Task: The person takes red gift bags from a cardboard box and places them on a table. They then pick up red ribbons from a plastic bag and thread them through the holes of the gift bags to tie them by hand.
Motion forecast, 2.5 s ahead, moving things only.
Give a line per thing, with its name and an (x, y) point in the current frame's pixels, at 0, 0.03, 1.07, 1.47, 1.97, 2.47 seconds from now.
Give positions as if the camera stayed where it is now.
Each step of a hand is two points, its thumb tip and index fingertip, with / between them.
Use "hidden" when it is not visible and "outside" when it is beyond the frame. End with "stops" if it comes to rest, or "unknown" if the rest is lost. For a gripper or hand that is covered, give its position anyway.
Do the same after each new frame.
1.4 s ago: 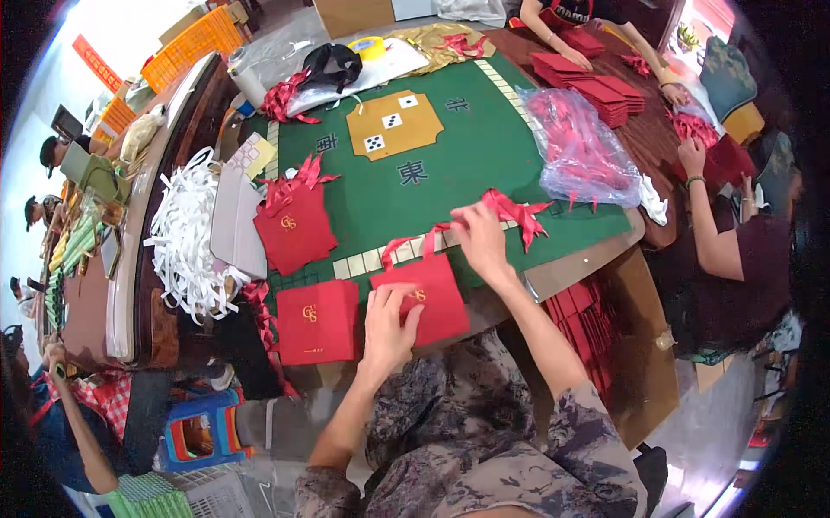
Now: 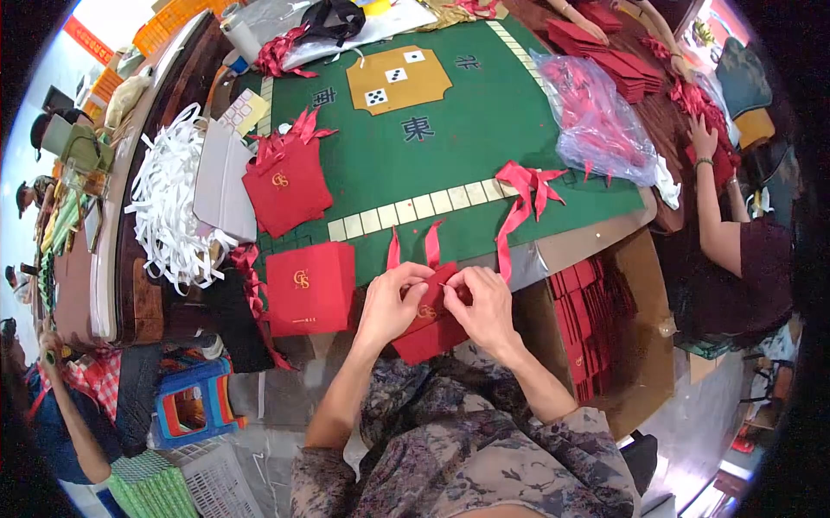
red satin ribbon: (503, 254) (503, 254) (512, 264) (506, 260) (471, 296) (460, 302)
right hand: (448, 290)/(457, 287) (448, 290)/(457, 287) (443, 296)/(454, 290) (435, 284)/(447, 279) (437, 253)/(439, 248) (443, 275)/(440, 270)

